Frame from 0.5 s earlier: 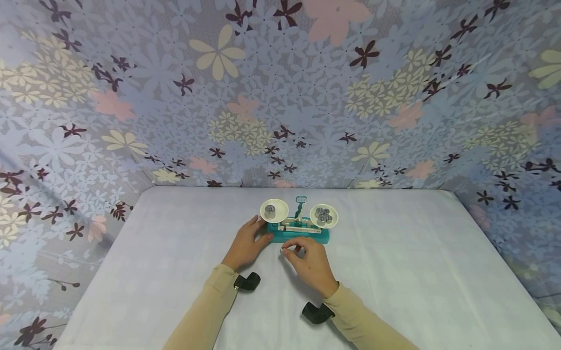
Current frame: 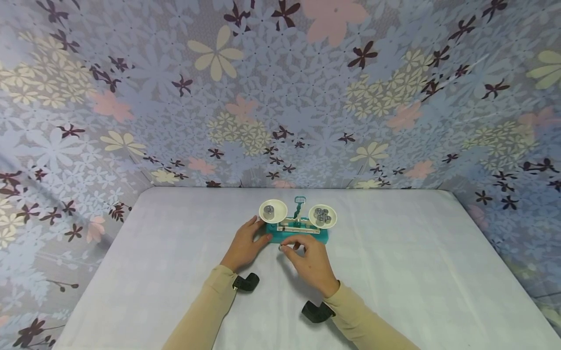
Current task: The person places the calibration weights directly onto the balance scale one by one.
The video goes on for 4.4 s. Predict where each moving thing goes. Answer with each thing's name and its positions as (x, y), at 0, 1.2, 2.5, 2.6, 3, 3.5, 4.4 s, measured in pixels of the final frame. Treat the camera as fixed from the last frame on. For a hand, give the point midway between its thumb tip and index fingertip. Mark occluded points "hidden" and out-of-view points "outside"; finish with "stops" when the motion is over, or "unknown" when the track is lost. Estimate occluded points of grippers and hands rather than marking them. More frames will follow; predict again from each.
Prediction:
small silver calibration weight: (280, 248) (279, 228) (273, 205) (272, 204) stops
right hand: (288, 246) (287, 225) (281, 203) (280, 202) (276, 198) (273, 196) (275, 200)

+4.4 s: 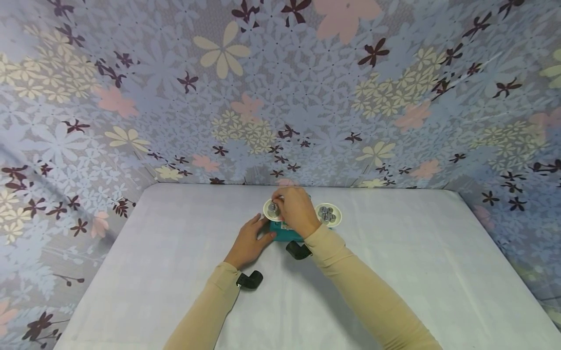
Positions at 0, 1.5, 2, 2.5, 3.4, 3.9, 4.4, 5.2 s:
right hand: (280, 199) (296, 208) (300, 219) (299, 232) (303, 243) (301, 247) (300, 250) (301, 252)

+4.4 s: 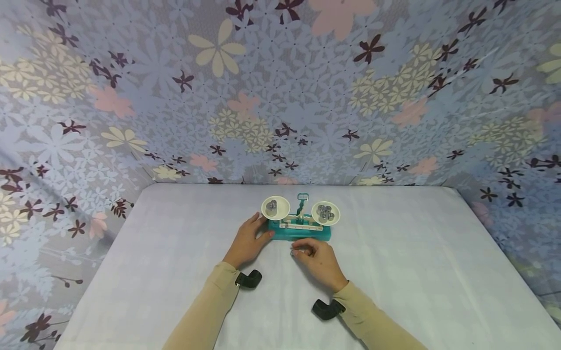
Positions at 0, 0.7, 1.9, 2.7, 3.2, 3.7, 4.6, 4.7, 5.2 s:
small silver calibration weight: (292, 253) (292, 252) (291, 254) (292, 249) (292, 247) (291, 243) (287, 233) (286, 231) (286, 225)
right hand: (299, 248) (299, 251) (298, 250) (300, 247) (299, 245) (298, 242) (294, 231) (294, 229) (293, 223)

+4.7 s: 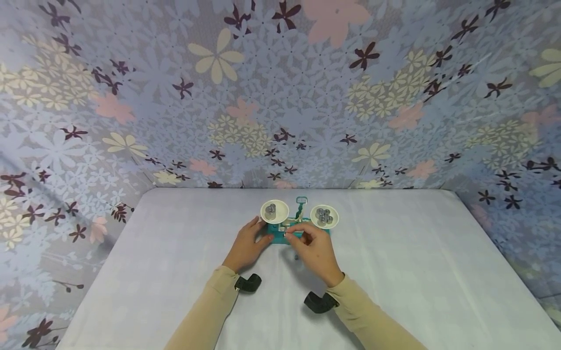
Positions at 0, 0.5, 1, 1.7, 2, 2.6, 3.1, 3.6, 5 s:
small silver calibration weight: (285, 234) (284, 228) (283, 222) (281, 215) (279, 213) stops
right hand: (293, 233) (291, 227) (291, 219) (288, 211) (287, 210) (286, 208) (285, 207) (284, 207) (293, 219)

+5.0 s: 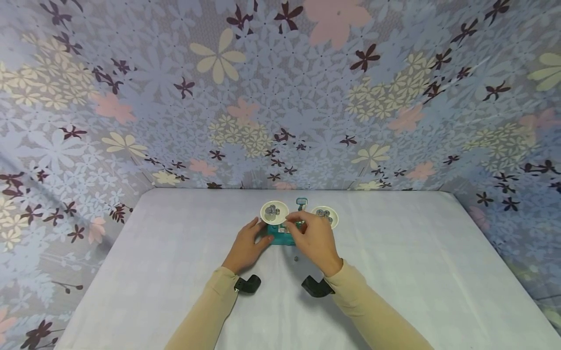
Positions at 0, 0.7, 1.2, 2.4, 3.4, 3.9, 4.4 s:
right hand: (293, 220) (294, 229) (296, 236) (301, 246) (302, 251) (302, 253) (302, 256)

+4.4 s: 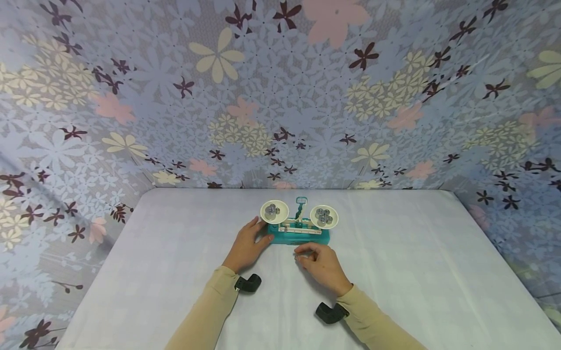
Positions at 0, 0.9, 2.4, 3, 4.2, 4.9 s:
tiny silver calibration weight: (296, 258) (296, 257) (296, 256) (295, 255) (286, 247) (284, 236)
right hand: (302, 255) (302, 257) (303, 255) (302, 254) (294, 245) (291, 235)

